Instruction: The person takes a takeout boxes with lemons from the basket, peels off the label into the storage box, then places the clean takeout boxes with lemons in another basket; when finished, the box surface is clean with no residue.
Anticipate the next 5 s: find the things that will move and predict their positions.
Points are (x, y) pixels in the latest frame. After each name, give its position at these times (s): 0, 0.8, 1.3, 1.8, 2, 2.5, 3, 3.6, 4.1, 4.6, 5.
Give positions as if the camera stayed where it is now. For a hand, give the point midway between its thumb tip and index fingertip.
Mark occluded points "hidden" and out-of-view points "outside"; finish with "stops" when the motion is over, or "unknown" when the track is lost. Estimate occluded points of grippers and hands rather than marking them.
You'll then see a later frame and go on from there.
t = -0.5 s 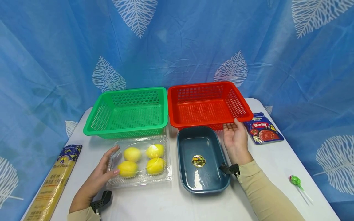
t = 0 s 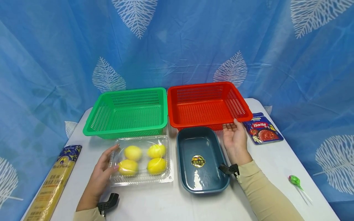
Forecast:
clear plastic box with lemons: (142, 161) (143, 158) (144, 159) (144, 159) (143, 158) (143, 153) (142, 136) (160, 112) (174, 100) (185, 95) (193, 94)
left hand: (118, 156) (115, 153) (115, 153) (114, 154) (112, 154) (110, 148) (108, 128) (126, 102) (146, 88) (163, 81) (172, 80)

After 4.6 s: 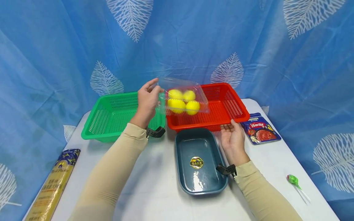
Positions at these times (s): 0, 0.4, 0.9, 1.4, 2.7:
clear plastic box with lemons: (182, 97) (190, 96) (197, 100) (200, 105) (205, 110)
left hand: (159, 83) (169, 82) (179, 89) (182, 93) (188, 105)

